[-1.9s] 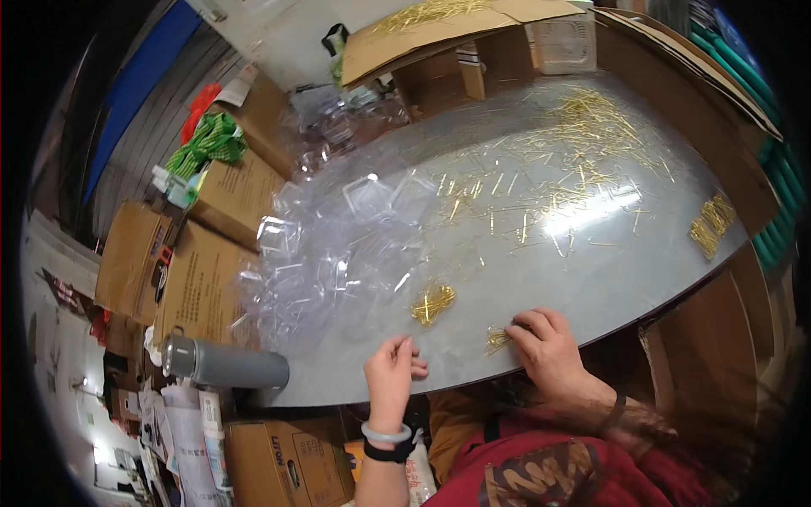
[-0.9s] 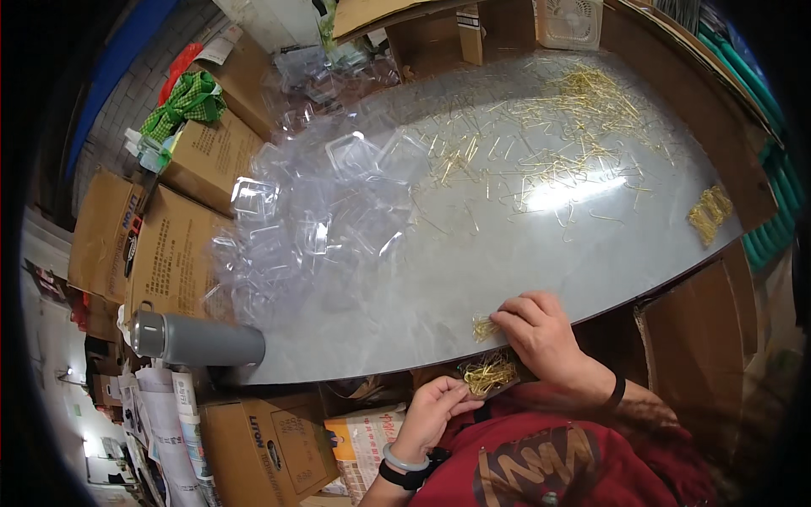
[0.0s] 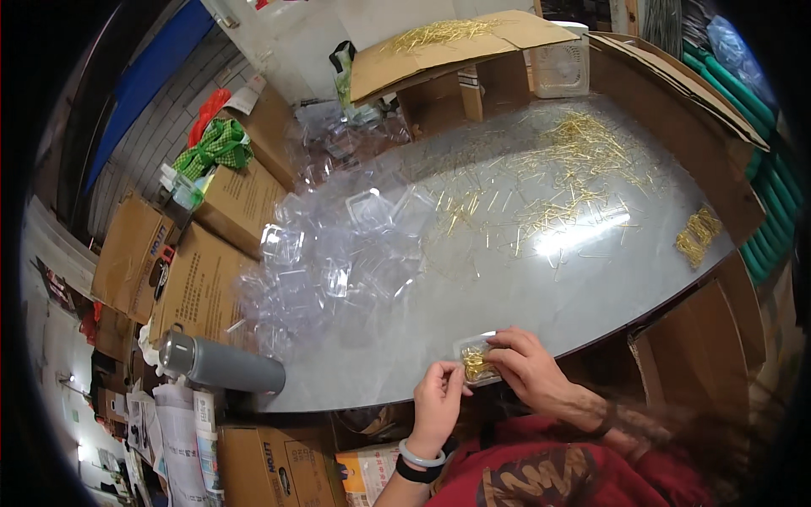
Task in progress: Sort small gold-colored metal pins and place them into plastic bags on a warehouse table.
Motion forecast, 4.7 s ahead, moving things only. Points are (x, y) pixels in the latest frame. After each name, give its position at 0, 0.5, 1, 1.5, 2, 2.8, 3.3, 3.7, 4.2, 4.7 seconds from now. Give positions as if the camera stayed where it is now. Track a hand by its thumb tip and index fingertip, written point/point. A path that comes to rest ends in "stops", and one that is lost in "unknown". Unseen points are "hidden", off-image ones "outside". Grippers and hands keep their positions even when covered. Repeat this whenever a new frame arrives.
clear plastic tray of gold pins: (478, 361) (495, 347) (491, 344) (486, 342) (489, 346) (483, 350) (474, 350) (533, 322) (689, 254) (675, 264)
left hand: (459, 370)/(457, 366) (496, 367)/(478, 332) (492, 365)/(474, 330) (490, 363)/(475, 332) (492, 367)/(470, 330) (494, 379)/(460, 324) (481, 388)/(431, 321) (472, 381)/(441, 328) (465, 378)/(420, 319) (469, 379)/(438, 325)
right hand: (499, 369)/(489, 356) (503, 375)/(508, 330) (513, 342)/(517, 330) (497, 349)/(495, 325) (489, 346)/(492, 318) (485, 355)/(483, 325) (470, 356)/(472, 327) (533, 324)/(541, 300) (663, 252)/(680, 245) (700, 273)/(705, 265)

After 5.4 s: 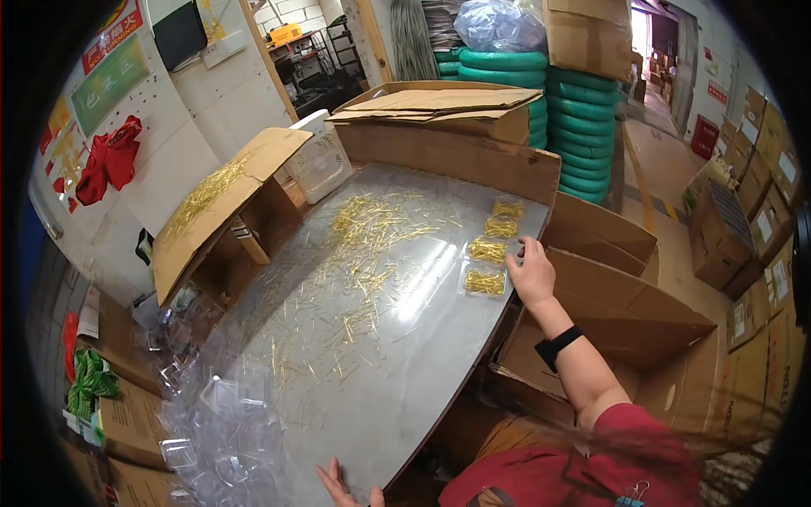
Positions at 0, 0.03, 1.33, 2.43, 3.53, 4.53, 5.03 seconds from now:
clear plastic tray of gold pins: (484, 283) (484, 283) (473, 280) (560, 332) (503, 397) (507, 384) (507, 384)
clear plastic tray of gold pins: (488, 251) (488, 251) (482, 250) (571, 301) (511, 380) (515, 367) (515, 367)
left hand: (378, 486)/(322, 466) (377, 486)/(321, 466) (389, 467)/(351, 449) (376, 474)/(343, 457) (370, 483)/(334, 474) (376, 475)/(346, 467) (382, 465)/(354, 456)
right hand: (508, 254)/(520, 240) (507, 254)/(520, 238) (490, 265)/(490, 276) (578, 328)/(576, 335) (513, 392)/(511, 392) (556, 246)/(551, 252) (513, 218)/(513, 226)

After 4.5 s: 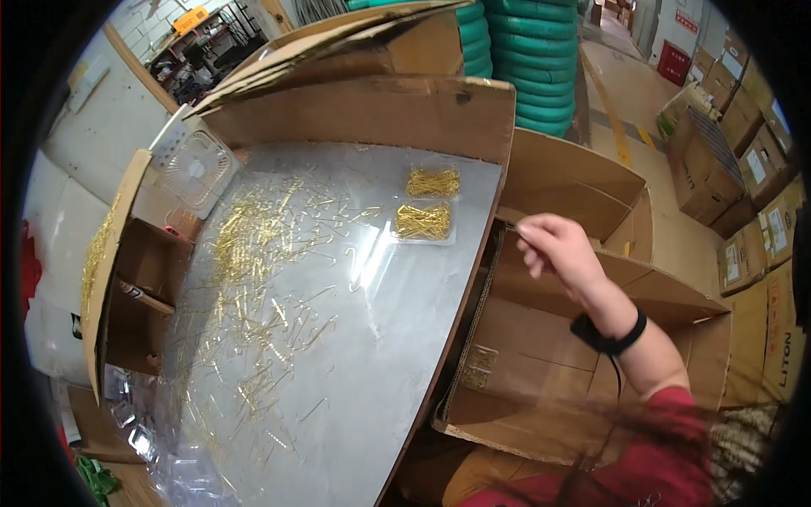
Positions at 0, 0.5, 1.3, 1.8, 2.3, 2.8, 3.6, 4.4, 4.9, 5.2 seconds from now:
clear plastic tray of gold pins: (423, 222) (423, 218) (505, 280) (515, 339) (500, 331) (498, 333) (500, 334) (500, 334) hidden hidden
clear plastic tray of gold pins: (433, 183) (430, 177) (506, 221) (522, 314) (507, 313) (505, 313) (506, 313) (506, 313) hidden hidden
left hand: outside outside outside outside outside outside outside outside outside/(322, 506) outside/(323, 505)
right hand: (522, 226)/(515, 233) (450, 187)/(453, 197) (535, 237)/(537, 253) (531, 329)/(530, 335) (511, 327)/(510, 329) (507, 324)/(508, 329) (500, 345)/(504, 344) (524, 325)/(518, 329) (317, 435)/(285, 399) (280, 416)/(264, 369)

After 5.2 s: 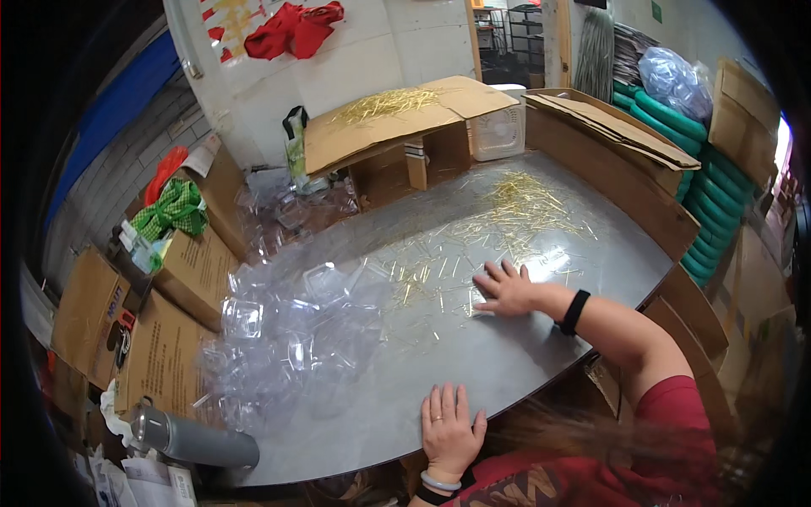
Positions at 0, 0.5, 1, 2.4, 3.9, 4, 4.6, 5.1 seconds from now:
gathered bunch of gold pins: (488, 299) (487, 353) (453, 384) (475, 381) (457, 386) (456, 387) (462, 384) (465, 387)
left hand: (481, 412)/(459, 388) (486, 412)/(461, 388) (467, 416)/(434, 386) (492, 402)/(448, 370) (470, 412)/(444, 372) (468, 412)/(445, 374) (469, 406)/(446, 375) (472, 406)/(433, 374)
right hand: (473, 310)/(475, 277) (499, 367)/(504, 322) (479, 391)/(463, 376) (489, 368)/(474, 352) (481, 400)/(462, 386) (479, 400)/(461, 387) (420, 338)/(423, 322) (481, 380)/(468, 364)

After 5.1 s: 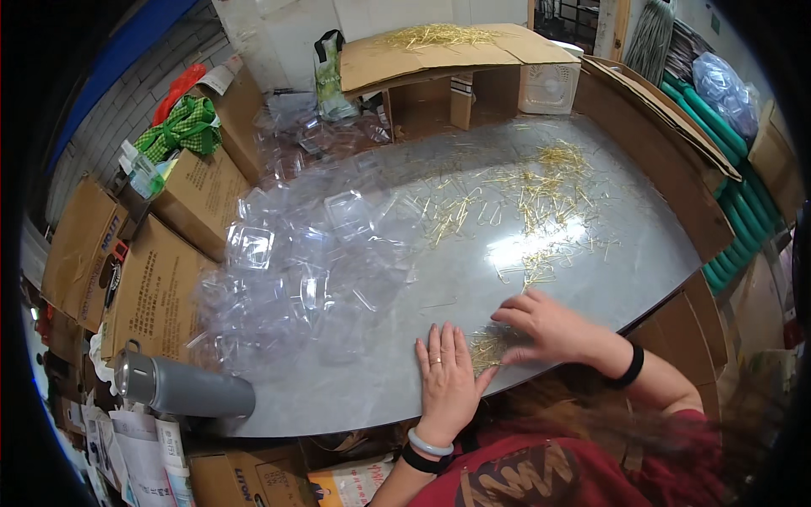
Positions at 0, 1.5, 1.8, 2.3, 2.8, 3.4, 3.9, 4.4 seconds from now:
gathered bunch of gold pins: (488, 347) (477, 354) (473, 357) (466, 362) (472, 356) (489, 357) (491, 348) (479, 357)
left hand: (491, 369)/(455, 329) (482, 372)/(472, 338) (469, 369)/(453, 333) (447, 396)/(422, 350) (465, 380)/(447, 342) (482, 369)/(477, 334) (478, 370)/(483, 335) (475, 375)/(461, 329)
right hand: (507, 342)/(496, 322) (487, 356)/(489, 329) (469, 365)/(465, 336) (496, 381)/(480, 331) (485, 372)/(480, 333) (502, 366)/(494, 323) (516, 355)/(502, 330) (495, 371)/(476, 329)

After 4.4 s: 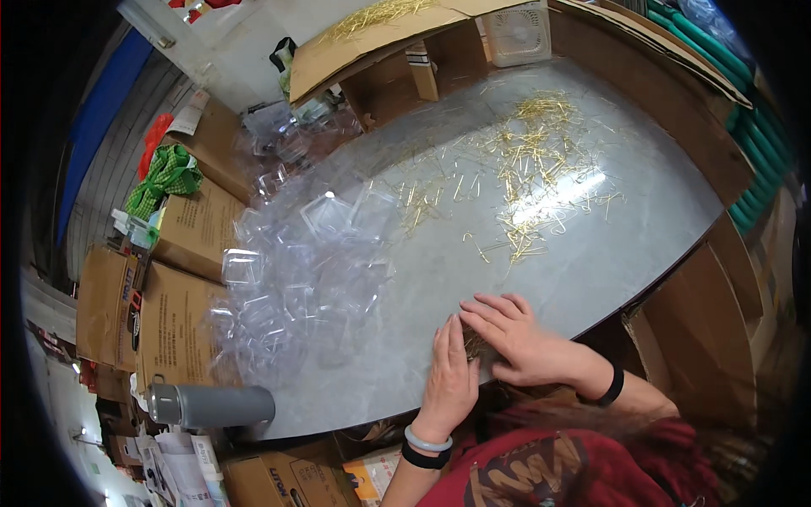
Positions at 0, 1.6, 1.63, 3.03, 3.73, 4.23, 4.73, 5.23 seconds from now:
gathered bunch of gold pins: (474, 343) (479, 344) (477, 345) (471, 335) (473, 335) (475, 418) (460, 373) (471, 361)
clear plastic blister tray: hidden hidden hidden (446, 356) (486, 406) (478, 415) (461, 371) (472, 361)
left hand: (475, 361)/(452, 316) (477, 356)/(466, 319) (477, 357)/(465, 319) (437, 345)/(441, 350) (477, 420)/(464, 411) (477, 427)/(476, 398) (484, 388)/(426, 342) (485, 379)/(441, 344)
right hand: (492, 356)/(463, 316) (499, 355)/(477, 328) (500, 356)/(479, 329) (502, 346)/(483, 325) (502, 350)/(483, 332) (505, 424)/(484, 413) (493, 370)/(469, 356) (506, 365)/(488, 339)

